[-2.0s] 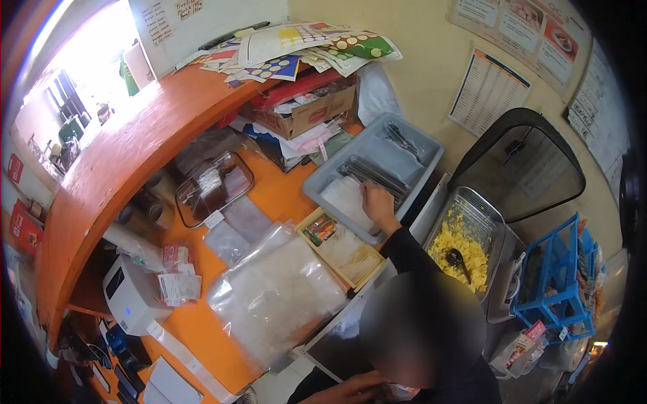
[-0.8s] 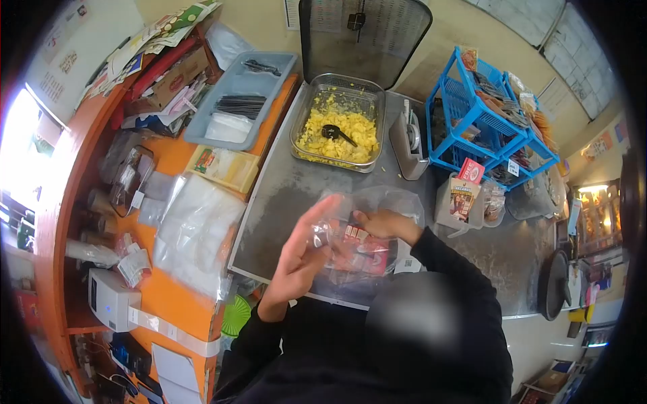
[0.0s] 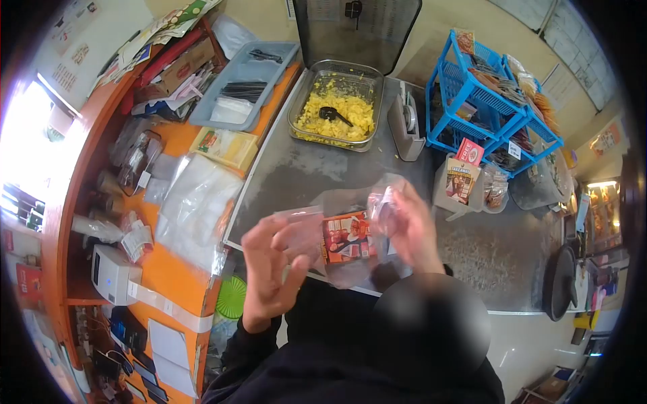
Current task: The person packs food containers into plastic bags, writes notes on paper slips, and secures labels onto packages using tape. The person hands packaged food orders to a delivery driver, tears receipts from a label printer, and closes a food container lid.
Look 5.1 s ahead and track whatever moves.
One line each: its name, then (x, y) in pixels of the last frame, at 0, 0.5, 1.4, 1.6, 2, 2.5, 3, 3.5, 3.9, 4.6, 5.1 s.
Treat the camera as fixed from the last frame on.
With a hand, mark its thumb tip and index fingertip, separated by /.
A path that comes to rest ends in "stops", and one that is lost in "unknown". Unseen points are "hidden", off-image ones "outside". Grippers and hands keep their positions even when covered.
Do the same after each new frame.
red-orange food box: (346, 238) (342, 241) (318, 262) (336, 285) (359, 313) (334, 284) (323, 251) (269, 233) (267, 230) (301, 223) (304, 211)
clear plastic bag: (346, 232) (346, 235) (328, 243) (325, 278) (359, 310) (334, 298) (327, 233) (274, 232) (272, 230) (297, 218) (302, 229)
left hand: (307, 256)/(285, 217) (323, 249)/(326, 215) (318, 283)/(305, 221) (262, 225)/(331, 200) (369, 291)/(374, 270) (357, 290)/(368, 268) (320, 200)/(321, 173) (304, 233)/(305, 215) (299, 222)/(304, 207) (308, 222)/(303, 216) (297, 236)/(299, 226)
right hand: (397, 192)/(385, 188) (394, 198)/(381, 206) (324, 243)/(322, 234) (330, 282)/(319, 270) (296, 289)/(319, 284) (310, 279)/(315, 282) (318, 277)/(339, 241) (214, 149)/(209, 151) (211, 133)/(212, 133) (341, 224)/(333, 219) (313, 228)/(312, 223)

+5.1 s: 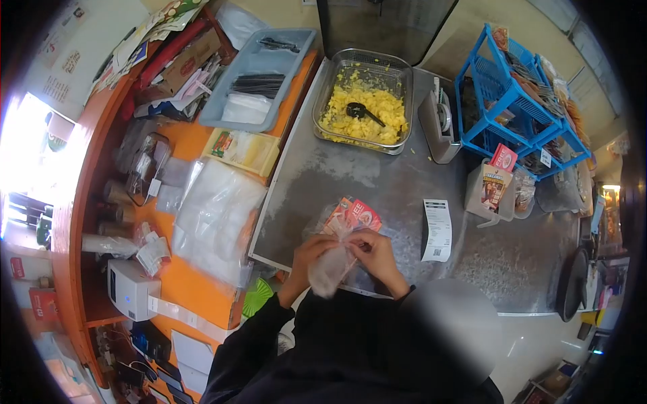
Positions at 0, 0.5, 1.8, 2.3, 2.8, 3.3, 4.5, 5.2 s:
red-orange food box: (344, 232) (329, 240) (332, 246) (370, 245) (377, 251) (377, 251) (344, 258) (368, 243)
clear plastic bag: (339, 247) (338, 242) (339, 243) (362, 253) (361, 252) (361, 252) (355, 261) (380, 246)
printed order receipt: (437, 230) (437, 230) (437, 230) (437, 230) (443, 214) (433, 197) (335, 238) (359, 240)
left hand: (334, 255)/(336, 246) (334, 245)/(332, 239) (336, 227)/(338, 226) (378, 225)/(374, 208) (438, 229)/(439, 210) (426, 216)/(426, 182) (321, 257)/(308, 241) (353, 274)/(334, 264)
right hand: (350, 245)/(349, 240) (344, 255)/(349, 239) (350, 255)/(340, 239) (421, 215)/(423, 203) (450, 127)/(452, 130) (451, 160)/(455, 160) (361, 208)/(367, 203) (443, 92)/(441, 88)

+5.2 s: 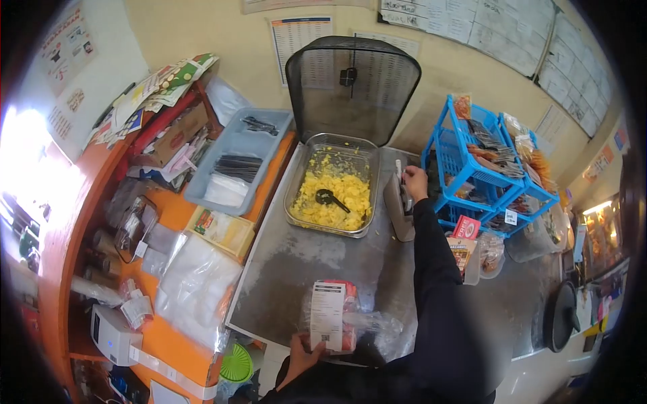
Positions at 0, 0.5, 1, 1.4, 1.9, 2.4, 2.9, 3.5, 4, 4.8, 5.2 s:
red-orange food box: (336, 317) (338, 315) (340, 313) (338, 316) (339, 316) (338, 317) (337, 318) (334, 323) (331, 322) (157, 344) (152, 339)
clear plastic bag: (348, 319) (349, 318) (351, 316) (350, 316) (350, 318) (349, 318) (350, 318) (346, 323) (345, 322) (154, 338) (149, 334)
printed order receipt: (327, 315) (328, 313) (328, 308) (329, 312) (328, 313) (328, 313) (328, 313) (328, 319) (323, 321) (156, 344) (148, 341)
green pen: (399, 172) (402, 228) (334, 329) (427, 221) (399, 170) (399, 170) (399, 170) hidden hidden hidden hidden
left hand: (321, 344)/(304, 335) (328, 347)/(316, 330) (335, 358)/(340, 342) (334, 358)/(341, 343) (333, 357)/(341, 344) (335, 360)/(341, 343) (334, 363)/(341, 345) (336, 361)/(336, 343) (322, 343)/(303, 329) (167, 364)/(157, 360) (140, 362)/(138, 359)
right hand: (406, 172)/(405, 167) (405, 213)/(399, 210) (330, 324)/(330, 321) (415, 215)/(413, 217) (410, 197)/(421, 194) (416, 230)/(421, 230) (393, 250)/(395, 249) (344, 339)/(358, 332) (340, 341)/(343, 321) (171, 340)/(166, 328) (133, 361)/(127, 359)

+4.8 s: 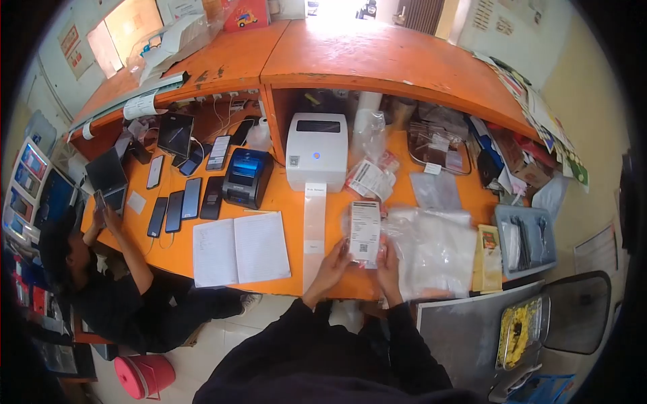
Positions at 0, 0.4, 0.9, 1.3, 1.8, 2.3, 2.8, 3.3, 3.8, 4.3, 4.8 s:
clear plastic bag: (376, 232) (378, 224) (378, 224) (378, 224) (378, 224) (377, 234) (378, 232) (378, 232) (377, 232) (361, 231) (361, 231)
small white sticker label: (315, 189) (315, 189) (321, 188) (326, 187) (383, 255) (367, 269) hidden hidden hidden hidden hidden
long label backing strip: (314, 237) (314, 243) (314, 249) (312, 247) (313, 245) (318, 243) (323, 245) (322, 244) (328, 233) (461, 287) (456, 338)
left hand: (348, 255)/(339, 235) (308, 201)/(307, 194) (312, 194)/(315, 191) (304, 204)/(306, 204) (311, 180)/(309, 191) (308, 183)/(311, 192) (310, 181)/(310, 187) (308, 185)/(309, 194) (325, 158)/(322, 169) (507, 255)/(508, 263) (491, 349)/(495, 344)
right hand: (381, 253)/(389, 240) (324, 204)/(322, 194) (314, 187)/(313, 183) (331, 185)/(331, 182) (380, 263)/(385, 256) (353, 275)/(359, 258) (357, 275)/(374, 260) (364, 268)/(386, 254) (363, 269)/(385, 252) (433, 329)/(451, 310) unknown

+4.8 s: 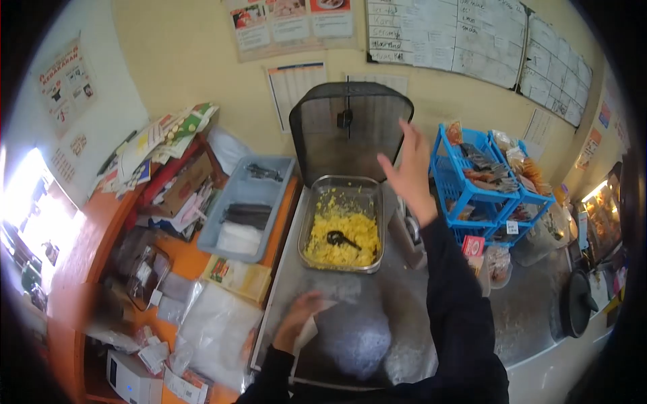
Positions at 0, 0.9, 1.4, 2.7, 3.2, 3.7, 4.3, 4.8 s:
long label backing strip: (306, 329) (320, 374) (330, 377) hidden hidden hidden hidden hidden
black mesh food cover: (349, 131) (337, 225) (338, 230) hidden hidden hidden hidden hidden
left hand: (321, 305)/(322, 294) (340, 351)/(346, 346) (351, 346)/(359, 343) unknown
right hand: (384, 158)/(402, 125) (378, 279)/(348, 269) (372, 290)/(350, 282) unknown

